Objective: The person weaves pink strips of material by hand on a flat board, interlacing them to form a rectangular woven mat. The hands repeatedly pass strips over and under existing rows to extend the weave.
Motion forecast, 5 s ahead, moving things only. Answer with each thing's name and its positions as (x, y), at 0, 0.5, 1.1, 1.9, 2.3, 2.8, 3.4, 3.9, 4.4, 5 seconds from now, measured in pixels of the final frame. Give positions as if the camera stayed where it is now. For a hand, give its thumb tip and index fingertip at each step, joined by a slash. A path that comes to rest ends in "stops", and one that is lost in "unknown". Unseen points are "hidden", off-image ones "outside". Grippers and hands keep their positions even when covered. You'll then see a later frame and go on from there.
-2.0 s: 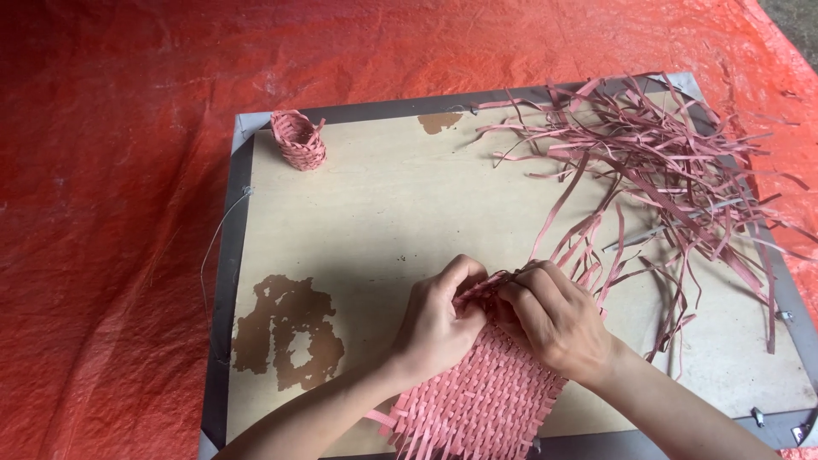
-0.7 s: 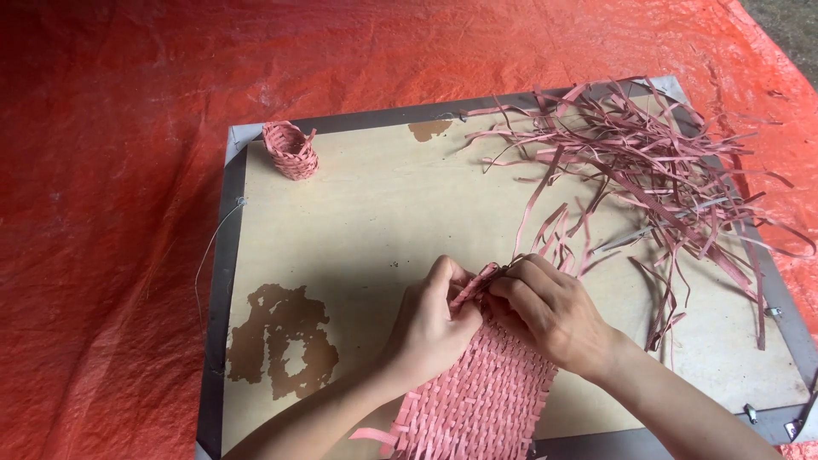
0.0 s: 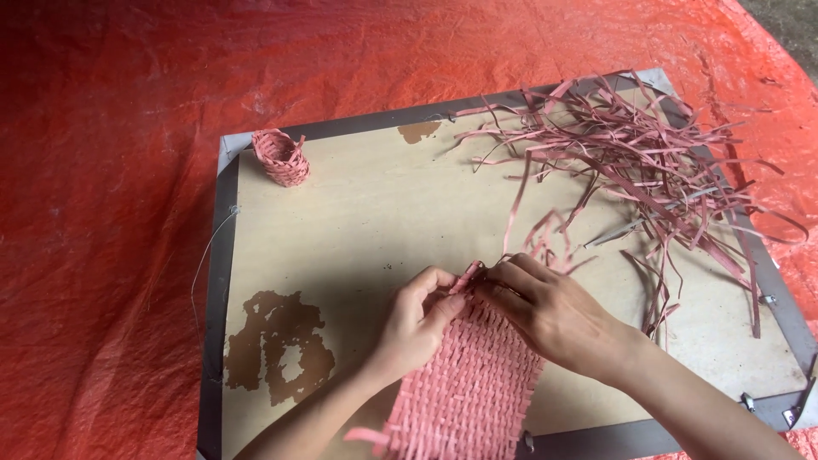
pink woven mat: (469, 373) (476, 377) (483, 372) (496, 358) (495, 358) (491, 379) (465, 387) (456, 388) stops
left hand: (466, 297)/(466, 294) (465, 305)/(475, 298) (462, 306)/(468, 303) (464, 290)/(473, 282) (455, 285)/(460, 295) (473, 311)/(477, 308) (455, 345)/(460, 340) (450, 340)/(458, 342) (448, 336)/(447, 347) (449, 339)/(440, 352)
right hand: (490, 303)/(478, 287) (472, 307)/(476, 298) (495, 288)/(488, 282) (464, 333)/(471, 317) (466, 349)/(465, 339) (488, 293)/(480, 279) (477, 348)/(451, 327) (475, 343)/(457, 348) (481, 337)/(479, 338) (476, 331)/(482, 332)

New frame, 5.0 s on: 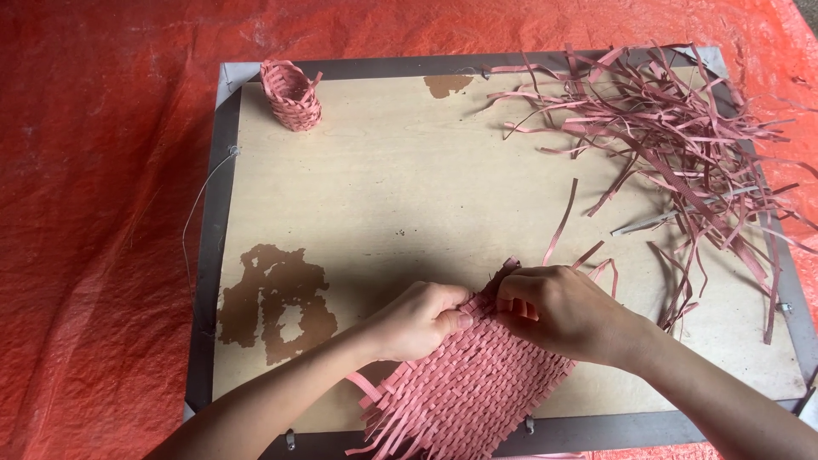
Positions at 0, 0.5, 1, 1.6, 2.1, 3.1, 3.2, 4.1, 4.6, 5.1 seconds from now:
pink woven mat: (473, 367) (472, 366) (465, 368) (464, 364) (444, 348) (448, 346) (448, 345) (461, 349) (477, 355) (476, 352)
left hand: (468, 318)/(456, 331) (468, 318)/(453, 332) (464, 316)/(456, 327) (461, 312)/(463, 320) (455, 288)/(456, 281) (479, 295)/(471, 281) (481, 294)/(475, 279) (481, 288)/(496, 280) (493, 299)/(507, 276) (489, 287)/(508, 273)
right hand: (501, 314)/(506, 317) (502, 311)/(504, 317) (483, 316)/(496, 320) (486, 305)/(486, 306) (485, 295)/(481, 274) (511, 291)/(499, 271) (512, 291)/(499, 272) (502, 312)/(501, 312) (508, 304)/(519, 310) (508, 300)/(516, 306)

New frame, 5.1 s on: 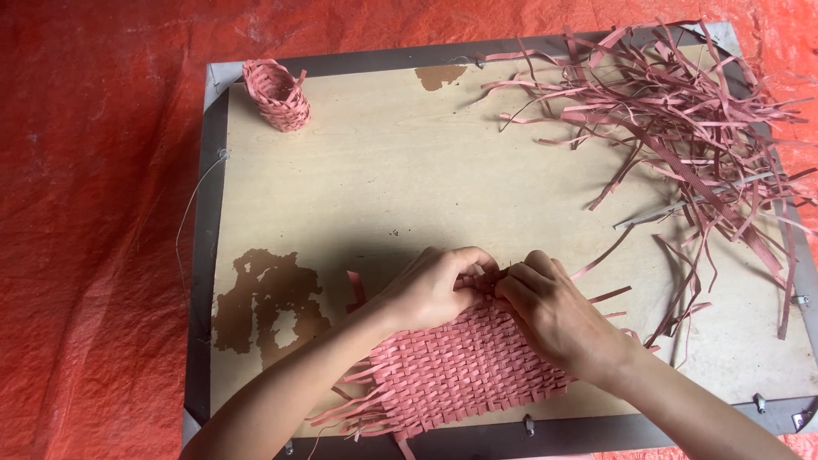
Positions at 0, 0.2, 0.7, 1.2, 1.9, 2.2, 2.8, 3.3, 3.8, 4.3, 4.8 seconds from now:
pink woven mat: (465, 355) (466, 354) (470, 341) (470, 342) (470, 348) (469, 355) (473, 359) (464, 355) (456, 352) (448, 346) (450, 342)
left hand: (478, 289)/(498, 272) (482, 290)/(502, 269) (481, 284)/(506, 262) (482, 288)/(502, 263) (484, 286)/(508, 263) (488, 287)/(510, 278) (486, 304)/(501, 276) (483, 292)/(486, 275) (471, 278)/(473, 272) (461, 279)/(464, 260) (470, 274)/(474, 259)
right hand: (498, 300)/(508, 307) (501, 292)/(510, 298) (507, 285)/(514, 291) (514, 287)/(507, 284) (522, 296)/(514, 297) (498, 295)/(505, 297) (499, 293)/(495, 257) (499, 299)/(486, 259) (488, 283)/(475, 252) (501, 272)/(484, 247) (512, 265)/(499, 240)

